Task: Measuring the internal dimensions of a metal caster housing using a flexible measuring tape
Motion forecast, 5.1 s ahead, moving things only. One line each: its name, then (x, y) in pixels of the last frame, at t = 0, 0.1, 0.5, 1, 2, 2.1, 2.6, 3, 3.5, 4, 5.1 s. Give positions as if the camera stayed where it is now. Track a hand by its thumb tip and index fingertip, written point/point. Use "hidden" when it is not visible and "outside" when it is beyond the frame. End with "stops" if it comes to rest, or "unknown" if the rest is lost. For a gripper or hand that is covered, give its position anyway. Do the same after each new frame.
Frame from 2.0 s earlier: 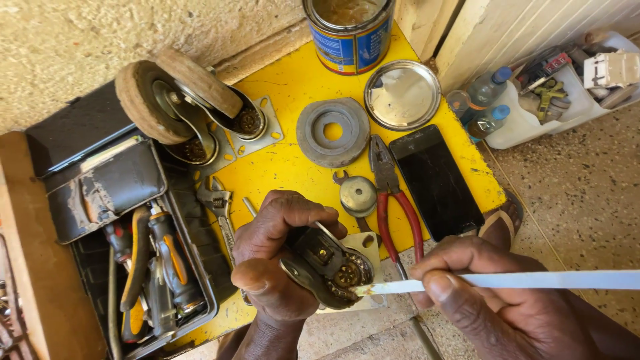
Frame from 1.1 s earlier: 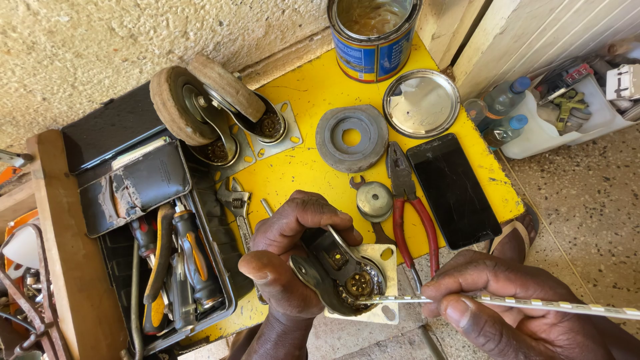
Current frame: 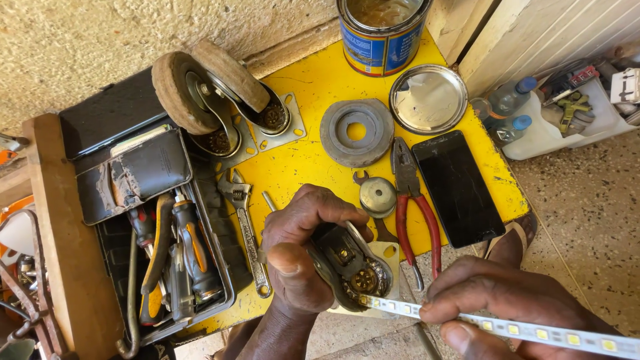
metal caster housing with mounting plate: (352, 268) (350, 269) (351, 271) (346, 267) (344, 266) (343, 265) (339, 263) (346, 262) (344, 261) (347, 257) (339, 264)
long white LED strip: (500, 327) (499, 324) (499, 325) (495, 304) (479, 322) (473, 321) (498, 307) (468, 321) (408, 311) (397, 301) (385, 321)
left hand: (273, 264)/(362, 222) (273, 265)/(363, 224) (279, 266)/(364, 225) (286, 266)/(363, 222) (290, 262)/(361, 219) (286, 260)/(357, 217) (244, 245)/(337, 211) (243, 247)/(341, 213) (262, 269)/(350, 217) (248, 261)/(335, 208) (219, 251)/(332, 214)
right hand: (449, 327)/(427, 320) (451, 328)/(427, 322) (454, 326)/(432, 323) (467, 319)/(441, 291) (435, 320)/(432, 307) (432, 320)/(429, 310) (450, 311)/(435, 291) (433, 315)/(434, 314) (435, 341)/(424, 317) (418, 332)/(412, 293) outside/(417, 335)

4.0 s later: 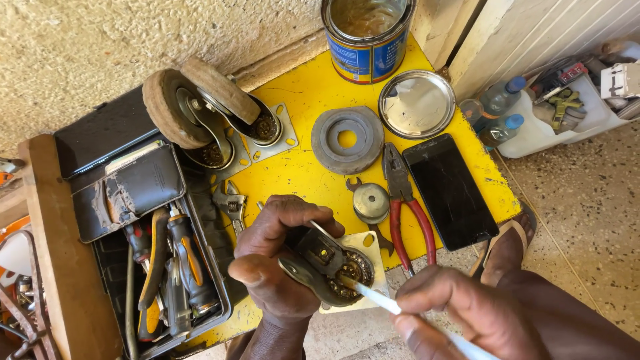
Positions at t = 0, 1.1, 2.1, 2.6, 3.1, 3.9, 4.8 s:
metal caster housing with mounting plate: (335, 266) (326, 274) (330, 273) (335, 272) (333, 279) (328, 277) (326, 273)
long white LED strip: (393, 306) (379, 327) (390, 318) (391, 315) (375, 326) (449, 326) (372, 315)
left hand: (235, 275)/(324, 217) (206, 266)/(319, 223) (228, 268)/(333, 227) (238, 261)/(336, 225) (233, 256)/(337, 231) (214, 235)/(328, 222) (209, 229)/(315, 216)
right hand: (415, 336)/(408, 297) outside/(411, 340) outside/(402, 316) outside/(403, 320) outside/(406, 344) (433, 334)/(399, 300) (404, 358)/(385, 299)

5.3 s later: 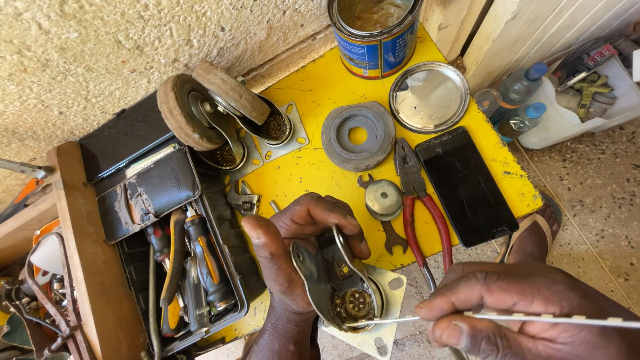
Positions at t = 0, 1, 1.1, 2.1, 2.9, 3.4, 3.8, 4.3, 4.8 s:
metal caster housing with mounting plate: (348, 288) (347, 280) (346, 277) (359, 276) (371, 273) (368, 273) (355, 270) stops
long white LED strip: (495, 316) (506, 286) (508, 281) (507, 289) (488, 327) (524, 287) (526, 266) (520, 298) (515, 294)
left hand: (246, 224)/(349, 228) (269, 216)/(356, 222) (273, 215)/(357, 218) (348, 204)/(344, 245) (347, 198)/(347, 239) (338, 198)/(343, 236) (285, 211)/(355, 213) (259, 225)/(343, 212) (252, 230)/(340, 213)
right hand: (456, 330)/(424, 311) (478, 298)/(446, 285) (483, 292)/(454, 277) (456, 297)/(445, 277) (446, 327)/(427, 301) (467, 291)/(438, 284) (495, 273)/(463, 260) (474, 306)/(450, 280) (475, 305)/(445, 282)

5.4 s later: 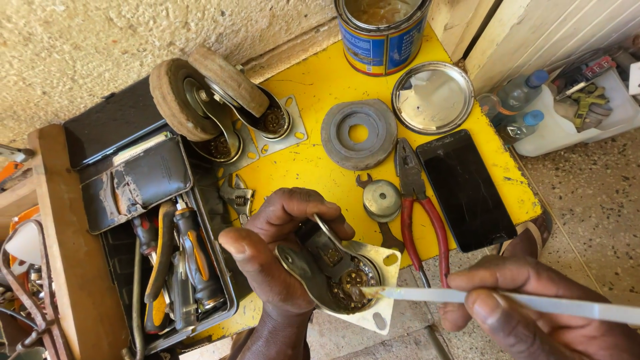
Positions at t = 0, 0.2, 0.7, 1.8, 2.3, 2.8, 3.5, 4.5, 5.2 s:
metal caster housing with mounting plate: (341, 272) (343, 276) (346, 273) (342, 279) (338, 282) (344, 284) (347, 284) (354, 271) (344, 266)
long white LED strip: (510, 299) (509, 332) (493, 331) (369, 316) (380, 333) (398, 340) (400, 330) (408, 320) (397, 298)
left hand: (222, 243)/(331, 214) (227, 266)/(339, 224) (233, 268)/(344, 223) (212, 232)/(329, 213) (215, 231)/(333, 220) (232, 238)/(343, 226) (253, 248)/(355, 234) (324, 215)/(350, 226) (304, 191)/(318, 231)
right hand: (484, 307)/(455, 280) (473, 331)/(453, 308) (462, 333)/(435, 311) (513, 270)/(428, 299) (470, 349)/(448, 331) (517, 324)/(469, 289) outside outside/(420, 339) (429, 342)/(409, 301)

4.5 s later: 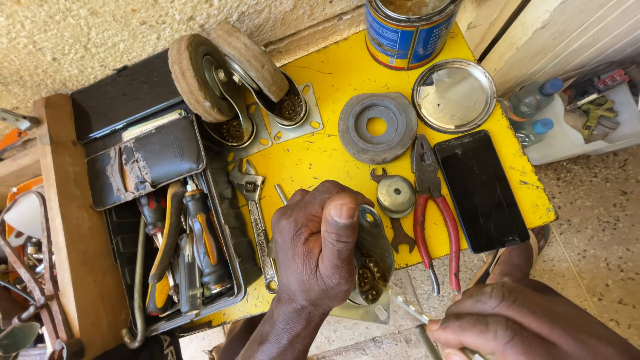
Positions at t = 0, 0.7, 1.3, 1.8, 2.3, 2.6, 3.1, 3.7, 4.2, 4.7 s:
metal caster housing with mounting plate: (370, 262) (358, 257) (355, 253) (359, 260) (367, 279) (371, 283) (377, 282) (379, 282) (375, 279) (362, 268)
long white LED strip: (420, 315) (407, 293) (397, 301) (430, 309) (525, 324) (522, 319) (527, 318) (517, 338) (519, 325) (418, 317)
left hand: (346, 203)/(366, 218) (323, 178)/(331, 220) (300, 169)/(348, 208) (312, 177)/(354, 210) (340, 185)/(369, 232) (355, 191)/(377, 233) (358, 205)/(383, 232) (363, 214)/(385, 229) (357, 210)/(374, 231) (335, 182)/(357, 224)
right hand: (445, 359)/(432, 335) (436, 338)/(422, 296) outside/(414, 326) (448, 348)/(435, 320) (449, 321)/(444, 300) (441, 312)/(436, 296) (443, 309)/(436, 299) (450, 329)/(447, 313) (455, 321)/(450, 309) outside/(442, 346)

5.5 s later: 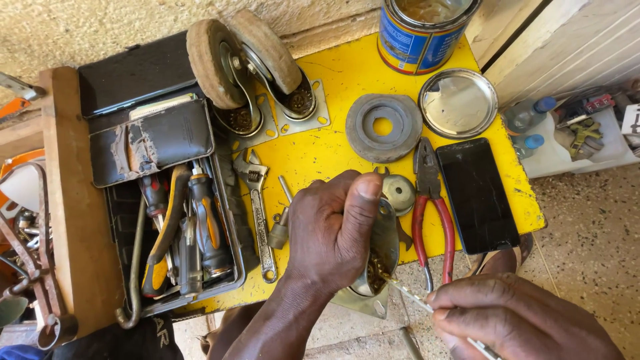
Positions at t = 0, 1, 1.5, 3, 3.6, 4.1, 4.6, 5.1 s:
metal caster housing with mounting plate: (375, 260) (368, 247) (379, 245) (379, 264) (379, 266) (377, 268) (380, 273) (372, 275)
long white LED strip: (425, 305) (531, 305) (534, 292) (402, 301) (389, 323) (363, 312) (379, 316) (405, 319)
left hand: (372, 179)/(363, 221) (314, 163)/(365, 191) (314, 177)/(376, 189) (276, 196)/(375, 204) (279, 187)/(381, 206) (289, 188)/(381, 211) (295, 192)/(386, 216) (303, 186)/(382, 216)
right hand: (442, 337)/(436, 320) (472, 300)/(468, 293) (482, 291)/(479, 283) outside/(429, 332) outside (500, 313)/(437, 282) outside/(412, 345) outside/(442, 353)

